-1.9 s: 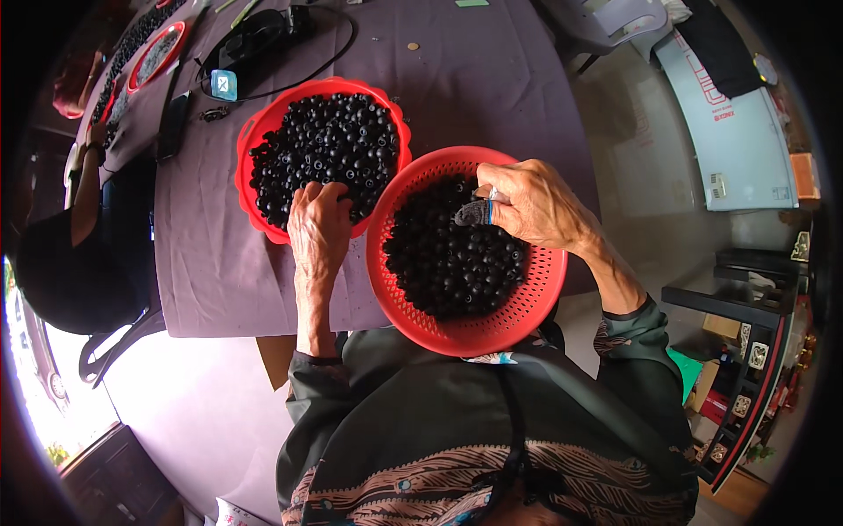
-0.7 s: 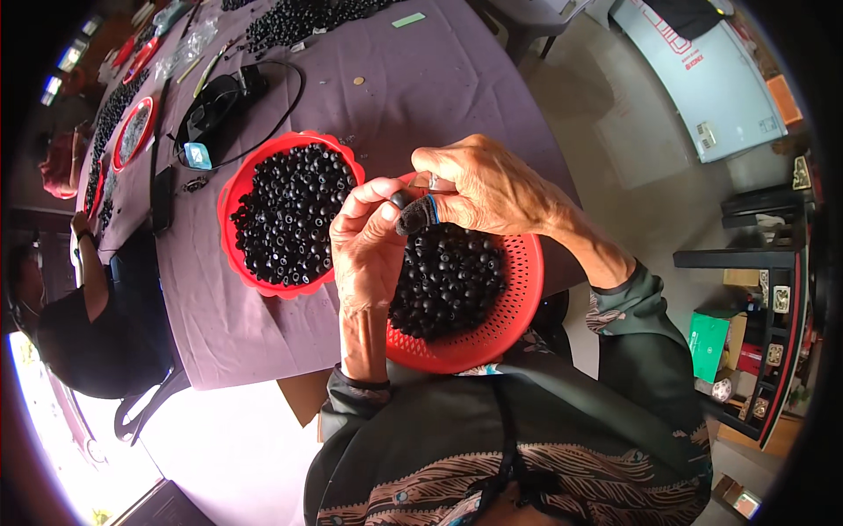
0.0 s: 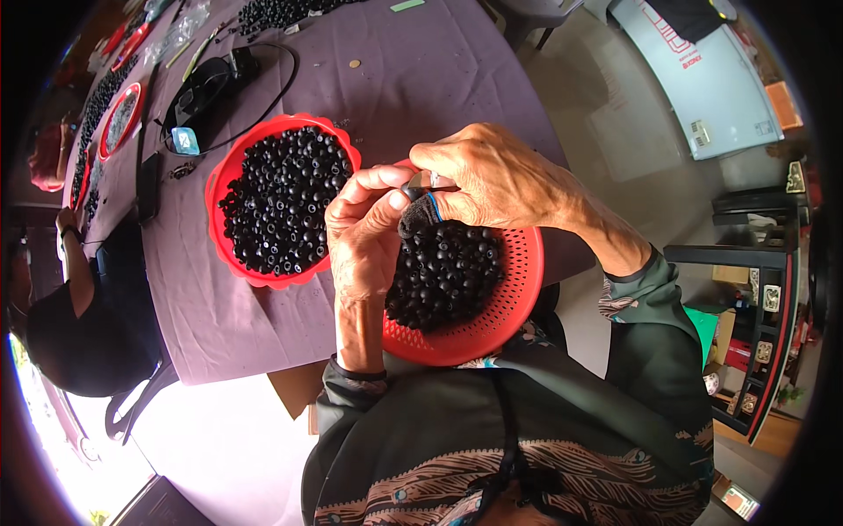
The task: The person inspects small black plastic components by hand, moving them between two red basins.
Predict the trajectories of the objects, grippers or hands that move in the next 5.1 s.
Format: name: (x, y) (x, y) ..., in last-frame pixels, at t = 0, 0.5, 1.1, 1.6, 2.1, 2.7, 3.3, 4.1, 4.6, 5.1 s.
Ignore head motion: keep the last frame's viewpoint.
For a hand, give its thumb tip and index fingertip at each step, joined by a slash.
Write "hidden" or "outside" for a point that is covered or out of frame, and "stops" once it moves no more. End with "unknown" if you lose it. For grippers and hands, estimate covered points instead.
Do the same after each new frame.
small trimming knife: (428, 181) (426, 191) (430, 188) (431, 182) (428, 189) (439, 191) (433, 188) (442, 201) hidden hidden
small black plastic cap: (410, 192) (409, 194) (408, 195) (407, 196) (408, 194) (419, 198) (411, 200) (422, 210) hidden hidden
right hand: (442, 197)/(452, 176) (439, 197)/(443, 182) (432, 205)/(444, 179) (430, 200)/(447, 174) (437, 201)/(444, 182) (431, 205)/(441, 184) (428, 206)/(439, 182) (443, 213)/(455, 193) (509, 169)/(511, 159) (486, 182)/(488, 173)

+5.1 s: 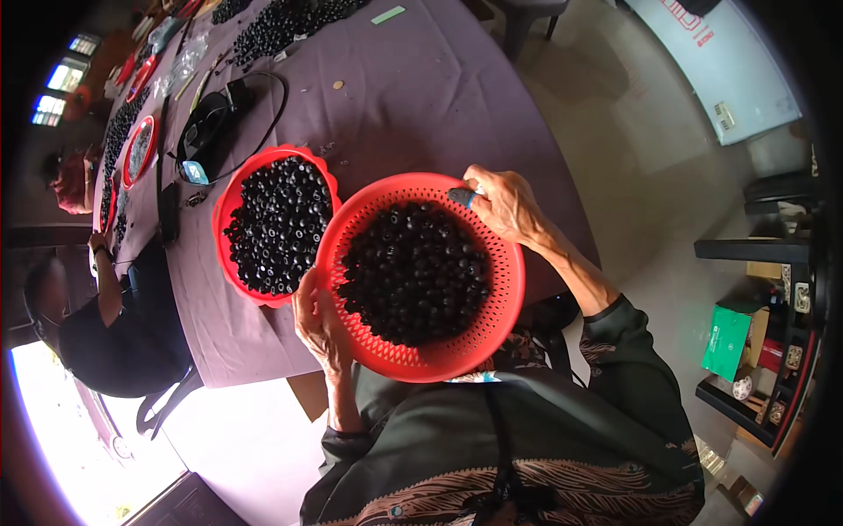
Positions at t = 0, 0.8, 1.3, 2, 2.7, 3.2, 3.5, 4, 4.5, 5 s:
red perforated colander basin: (420, 277) (405, 278) (422, 273) (449, 272) (430, 274) (408, 280) stops
small black plastic cap: hidden hidden hidden hidden (300, 227) (318, 211) (321, 212) (326, 213) (331, 209) (335, 211)
left hand: (320, 291)/(315, 271) (312, 289)/(303, 267) (326, 286)/(316, 264) (302, 272)/(292, 263) (290, 233)/(292, 221) (300, 219)/(314, 187) (304, 219)/(318, 192) (302, 217)/(319, 191) (310, 212)/(326, 190) (315, 215)/(328, 194)
right hand: (468, 195)/(471, 185) (457, 194)/(459, 185) (474, 187)/(475, 178) (478, 189)/(497, 185) (471, 170)/(490, 165) (348, 225)/(373, 202) (355, 222)/(370, 193) (362, 215)/(366, 191) (366, 214)/(367, 192) (373, 213)/(376, 197)

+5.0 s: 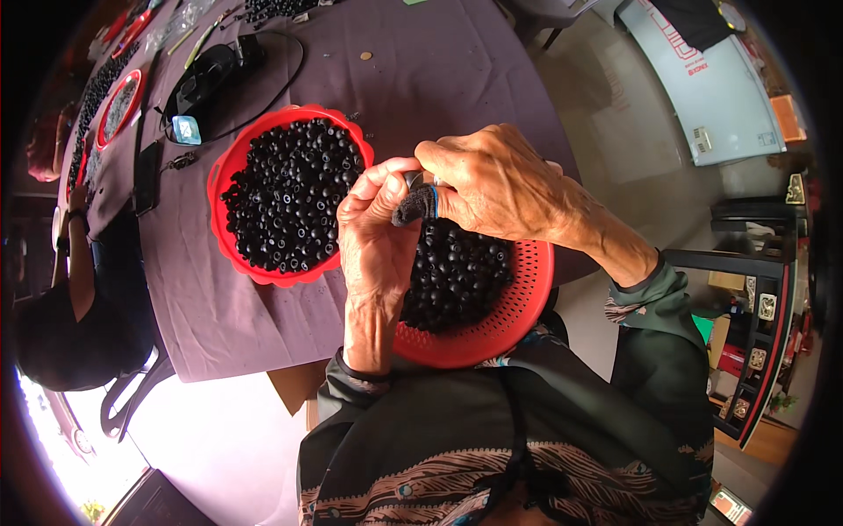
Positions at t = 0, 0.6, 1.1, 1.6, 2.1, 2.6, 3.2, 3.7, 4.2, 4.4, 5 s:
small trimming knife: (431, 178) (434, 179) (440, 179) (448, 205) (451, 202) (453, 200) (475, 199) (456, 223) (462, 240) (460, 243) (454, 207)
small black plastic cap: (412, 179) (415, 179) (419, 182) (420, 191) (422, 193) (423, 194) (444, 202) hidden hidden hidden hidden
left hand: (389, 180)/(402, 160) (394, 185)/(406, 164) (397, 186)/(408, 165) (421, 193)/(423, 176) (428, 196)/(445, 177) (402, 194)/(423, 175) (425, 197)/(436, 181) (424, 204)/(419, 182) (375, 223)/(376, 210) (289, 210)/(282, 199) (334, 192)/(331, 179)
right hand: (439, 189)/(450, 173) (434, 195)/(451, 174) (437, 197)/(456, 173) (451, 197)/(446, 187) (460, 212)/(428, 187) (461, 200)/(416, 180) (459, 208)/(431, 186) (463, 214)/(422, 190) (474, 233)/(441, 223) (457, 253)/(441, 229) (459, 233)/(461, 222)

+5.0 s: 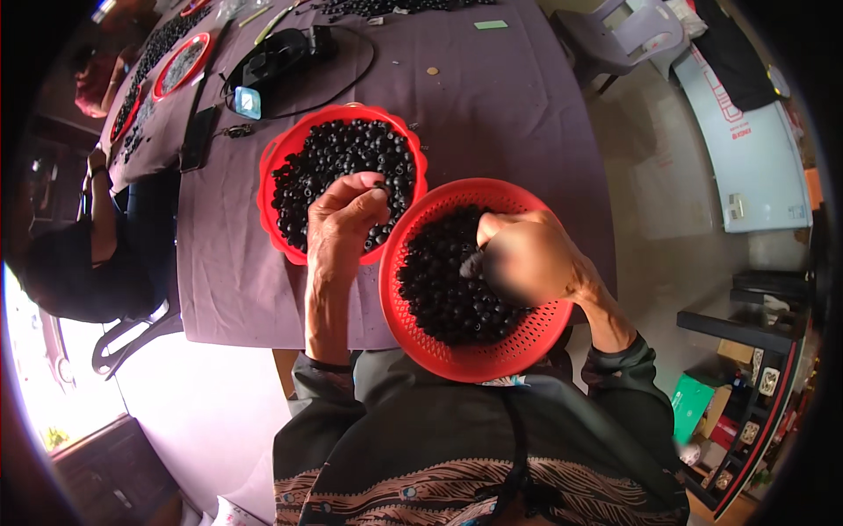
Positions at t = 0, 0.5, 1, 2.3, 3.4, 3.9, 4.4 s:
small trimming knife: (489, 229) (488, 198) (485, 195) (489, 200) (498, 218) (491, 244) (494, 223)
small black plastic cap: (379, 185) (461, 195) (469, 195) (472, 199) (478, 207) (473, 213) (469, 218)
left hand: (379, 195)/(378, 182) (436, 189)/(450, 181) (442, 192)/(468, 181) (449, 193)/(464, 182) (458, 198)/(470, 194) (470, 220)/(470, 216) (450, 222)/(458, 203)
right hand: (490, 254)/(493, 244) (486, 218)/(503, 199) (484, 213)/(500, 193) (479, 215)/(502, 196) (503, 213)/(491, 200) (494, 234)/(487, 222) (505, 222)/(483, 211)

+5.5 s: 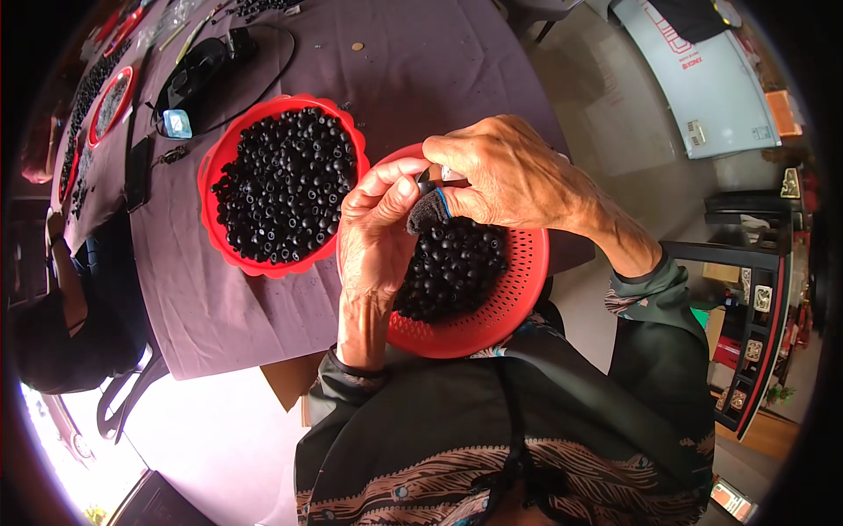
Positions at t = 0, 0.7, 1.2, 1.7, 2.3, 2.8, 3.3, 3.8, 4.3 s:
small trimming knife: (443, 175) (444, 174) (463, 183) (455, 200) (446, 182) (436, 163) (440, 153) (434, 159) (434, 162)
small black plastic cap: hidden hidden hidden hidden (313, 174) (400, 175) (400, 158) (415, 161) (416, 164)
left hand: (405, 184)/(413, 163) (407, 186)/(416, 163) (421, 212)/(423, 202) (292, 183)/(281, 177) (293, 172)/(301, 168) (378, 176)/(393, 162) (378, 167)/(389, 141) (393, 171)/(403, 147) (393, 166)/(402, 146)
right hand: (450, 195)/(459, 169) (450, 193)/(459, 167) (445, 204)/(467, 175) (470, 205)/(473, 197) (455, 199)/(455, 185) (434, 172)/(443, 163) (418, 181)/(447, 155) (437, 179)/(457, 154) (443, 178)/(457, 159)

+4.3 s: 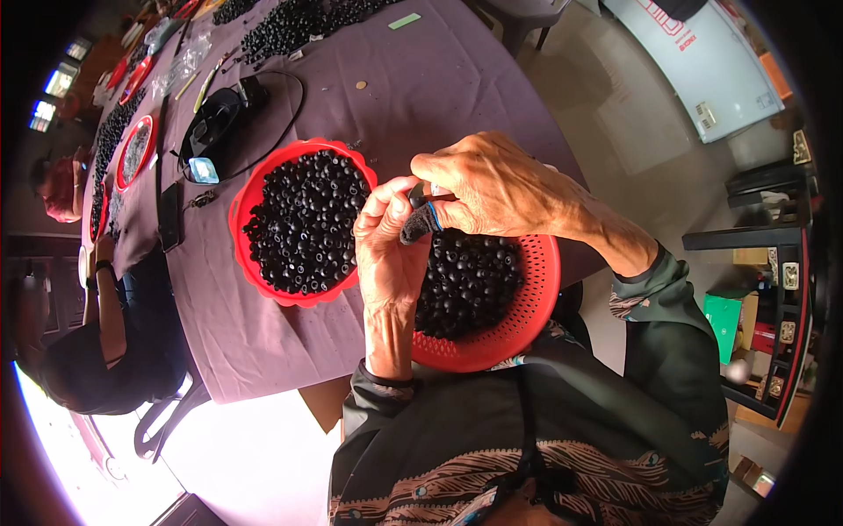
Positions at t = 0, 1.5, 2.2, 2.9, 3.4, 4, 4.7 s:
small trimming knife: (433, 191) (438, 198) (436, 197) (437, 196) (437, 196) (453, 223) (449, 224)
small black plastic cap: (416, 195) (418, 201) (419, 198) (420, 199) (420, 199) (419, 210) (418, 223)
left hand: (396, 199)/(402, 180) (398, 205)/(406, 187) (401, 199)/(406, 182) (401, 198)/(409, 182) (400, 199)/(408, 182) (429, 207)/(422, 199) (398, 218)/(410, 208)
right hand: (444, 204)/(453, 186) (447, 208)/(454, 188) (440, 208)/(453, 189) (438, 211)/(449, 186) (437, 212)/(447, 187) (451, 215)/(445, 201) (459, 215)/(417, 207)

